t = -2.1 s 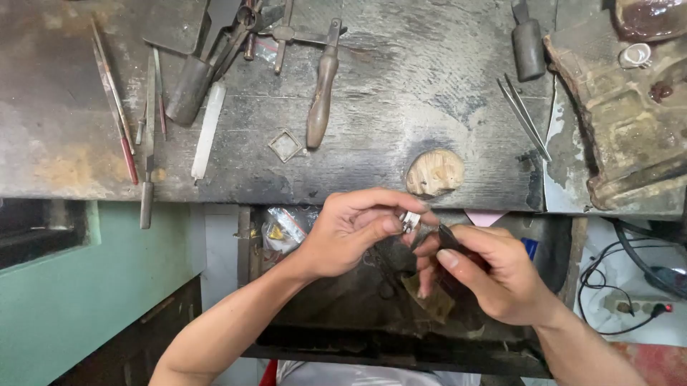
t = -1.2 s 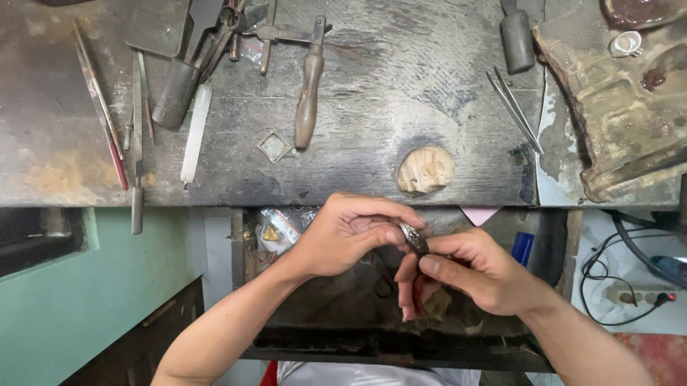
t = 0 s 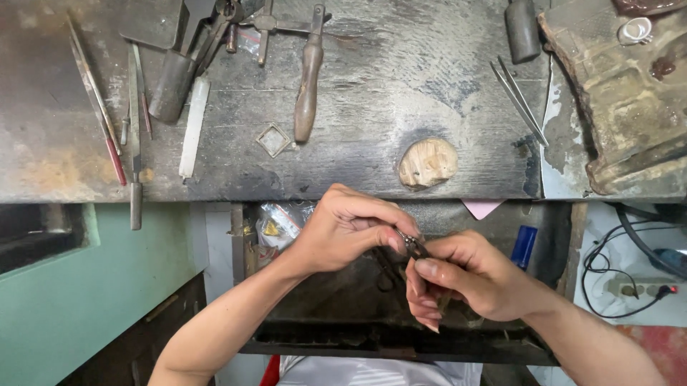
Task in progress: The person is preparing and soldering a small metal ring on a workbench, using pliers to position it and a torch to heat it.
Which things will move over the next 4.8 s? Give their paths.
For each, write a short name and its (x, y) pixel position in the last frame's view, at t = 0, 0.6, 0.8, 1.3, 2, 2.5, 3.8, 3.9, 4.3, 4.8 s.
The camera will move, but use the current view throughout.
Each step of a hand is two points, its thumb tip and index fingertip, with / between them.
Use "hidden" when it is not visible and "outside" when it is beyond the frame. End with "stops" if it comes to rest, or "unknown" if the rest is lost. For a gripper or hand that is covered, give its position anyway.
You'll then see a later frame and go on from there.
small silver ring: (408, 239) (408, 246) (408, 249) (407, 247) (403, 234) (404, 237) (407, 229) (407, 224) (414, 229) (417, 234)
red-handled pliers: (428, 266) (429, 268) (429, 270) (430, 268) (432, 260) (432, 264) (448, 264) (465, 254) (478, 248) (469, 242)
left hand: (409, 239)/(414, 235) (407, 249)/(407, 241) (406, 252)/(407, 245) (408, 248)/(411, 240) (408, 240)/(411, 233) (408, 240)/(411, 234) (403, 239)/(412, 222) (399, 231)/(412, 215) (405, 231)/(423, 219) (411, 238)/(425, 222)
right hand: (418, 267)/(426, 298) (420, 271)/(423, 304) (418, 275)/(425, 306) (415, 270)/(426, 304) (423, 262)/(421, 293) (428, 265)/(421, 299) (443, 263)/(415, 282) (453, 254)/(421, 263) (441, 250)/(437, 239) (432, 251)/(433, 236)

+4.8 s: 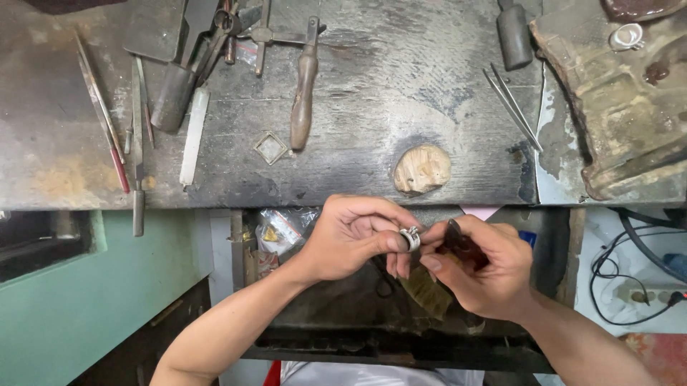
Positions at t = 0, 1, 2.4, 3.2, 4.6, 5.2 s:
small silver ring: (410, 238) (407, 231) (399, 227) (405, 224) (408, 235) (405, 227)
red-handled pliers: (463, 247) (455, 237) (431, 258) (430, 249) (421, 260) (427, 254)
left hand: (404, 243)/(419, 227) (414, 247)/(415, 215) (405, 240)/(407, 217) (402, 237)/(414, 210) (400, 243)/(414, 223) (405, 237)/(422, 212)
right hand: (426, 255)/(428, 240) (419, 240)/(417, 226) (419, 259)/(402, 272) (424, 253)/(420, 280) (412, 264)/(407, 292) (418, 250)/(424, 290)

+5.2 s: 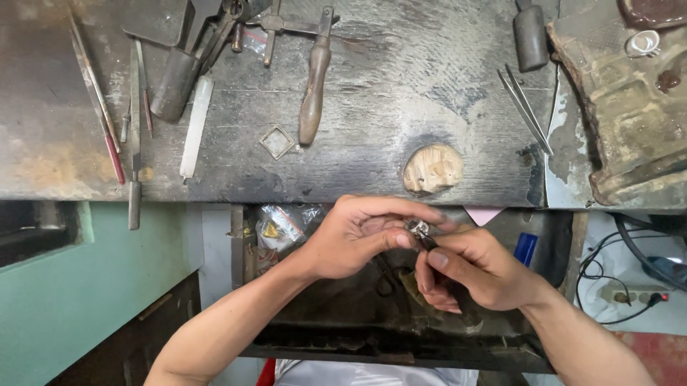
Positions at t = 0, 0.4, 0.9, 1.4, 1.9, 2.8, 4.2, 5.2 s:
red-handled pliers: (438, 256) (436, 258) (436, 258) (434, 255) (490, 239) (488, 237) (493, 235) (527, 275)
left hand: (417, 238)/(434, 213) (413, 242)/(428, 226) (417, 243)/(427, 228) (417, 240)/(426, 217) (415, 242)/(420, 209) (417, 249)/(427, 222) (415, 248)/(423, 219) (405, 237)/(415, 223)
right hand: (430, 252)/(434, 292) (428, 262)/(456, 286) (424, 263)/(442, 296) (420, 254)/(443, 293) (432, 228)/(438, 218) (427, 237)/(441, 226) (464, 239)/(461, 197) (507, 257)/(527, 221)

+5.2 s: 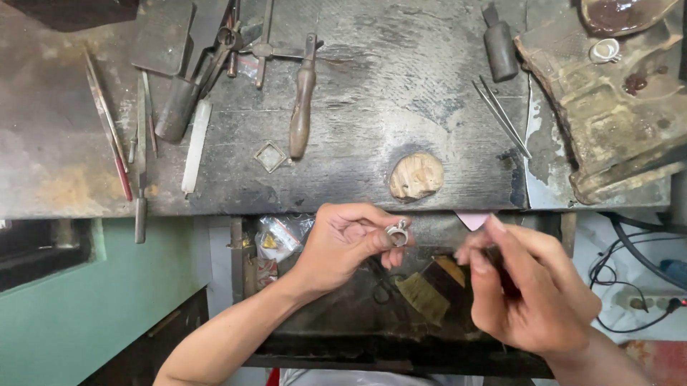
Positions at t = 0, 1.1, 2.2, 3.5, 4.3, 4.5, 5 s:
small silver ring: (398, 234) (400, 236) (392, 240) (378, 237) (374, 232) (377, 242) (371, 252)
red-handled pliers: (500, 270) (451, 267) (477, 170) (477, 170) (477, 170) (477, 170) (468, 163)
yellow-handled paintbrush: (432, 287) (432, 287) (427, 281) (491, 270) (430, 280) (412, 290) (397, 279)
left hand: (389, 241)/(400, 228) (390, 248)/(407, 225) (386, 235)/(403, 228) (376, 221)/(391, 231) (367, 218)/(384, 221) (367, 232)/(389, 227) (353, 241)/(383, 236)
right hand: (482, 255)/(496, 219) (424, 262)/(416, 238) (414, 307)/(437, 284) (512, 262)/(506, 247) (428, 292)/(423, 244) (427, 270)/(427, 246) (466, 181)/(465, 146)

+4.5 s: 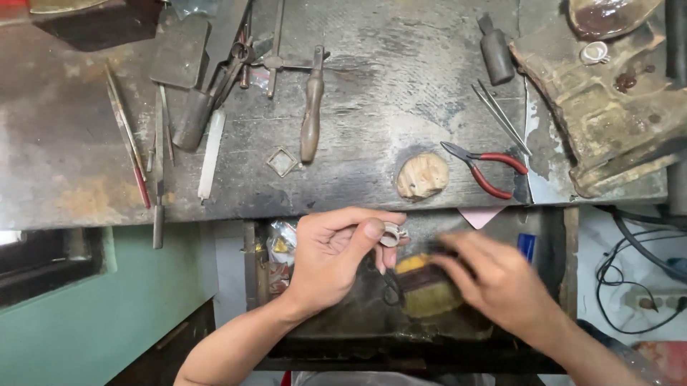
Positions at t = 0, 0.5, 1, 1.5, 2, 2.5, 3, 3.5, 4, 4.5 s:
small silver ring: (391, 236) (386, 244) (385, 238) (392, 232) (397, 231) (406, 229) (400, 224) (400, 227) (401, 227) (393, 218)
red-handled pliers: (482, 165) (473, 160) (478, 157) (460, 212) (444, 254) (442, 256) (439, 257) (435, 260) (438, 261) (465, 253)
left hand: (381, 225)/(401, 221) (369, 234)/(396, 229) (371, 238)/(386, 227) (383, 240)/(385, 226) (387, 240)/(393, 221) (397, 234)/(401, 221) (398, 234)/(394, 223) (396, 239)/(391, 228) (395, 233)/(396, 231) (387, 225)/(385, 221)
right hand: (437, 265)/(436, 241) (471, 178)/(469, 145) (476, 161)/(481, 145) (439, 245)/(441, 189) (431, 262)/(420, 272) (425, 261)/(410, 262) (428, 264)/(401, 262) (426, 263)/(406, 273) (433, 264)/(406, 272) (457, 247)/(424, 246)

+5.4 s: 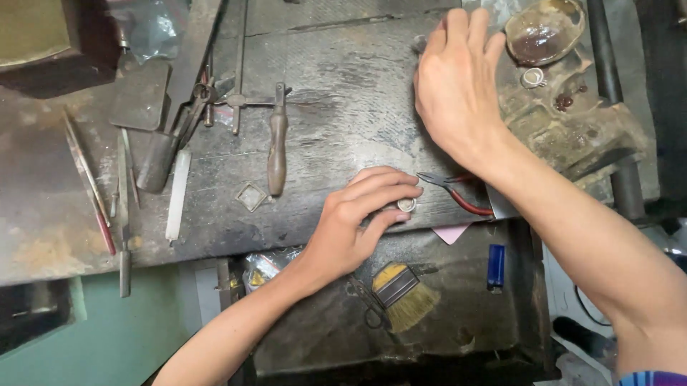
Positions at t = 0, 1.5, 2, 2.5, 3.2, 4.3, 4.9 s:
dark cylindrical metal tool with narrow tip: hidden (454, 231) (457, 221) (459, 218) (461, 213) hidden hidden
left hand: (408, 209)/(419, 194) (416, 211)/(423, 192) stops
right hand: (446, 59)/(443, 54) (427, 225)/(433, 219) (430, 219)/(435, 218) (428, 222)/(432, 219) (427, 213)/(435, 218) (430, 218)/(431, 218) (429, 218)/(430, 214)

